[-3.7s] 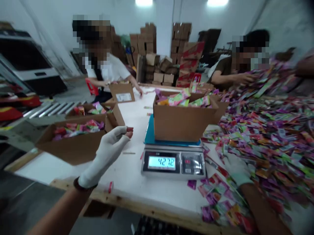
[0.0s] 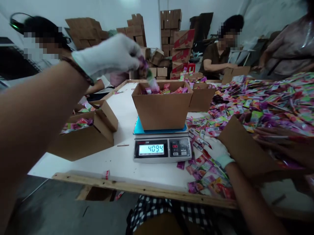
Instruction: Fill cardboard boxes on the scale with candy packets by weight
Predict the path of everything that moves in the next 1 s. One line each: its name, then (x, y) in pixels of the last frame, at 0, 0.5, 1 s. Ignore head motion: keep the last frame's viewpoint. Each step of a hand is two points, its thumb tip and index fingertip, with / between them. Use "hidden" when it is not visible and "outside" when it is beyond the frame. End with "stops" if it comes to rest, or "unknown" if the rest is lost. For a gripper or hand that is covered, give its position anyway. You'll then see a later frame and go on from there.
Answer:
left hand: (138, 64)/(139, 66) (150, 82)/(150, 76) unknown
right hand: (205, 144)/(203, 140) (205, 144)/(203, 139) (205, 104)/(204, 99)

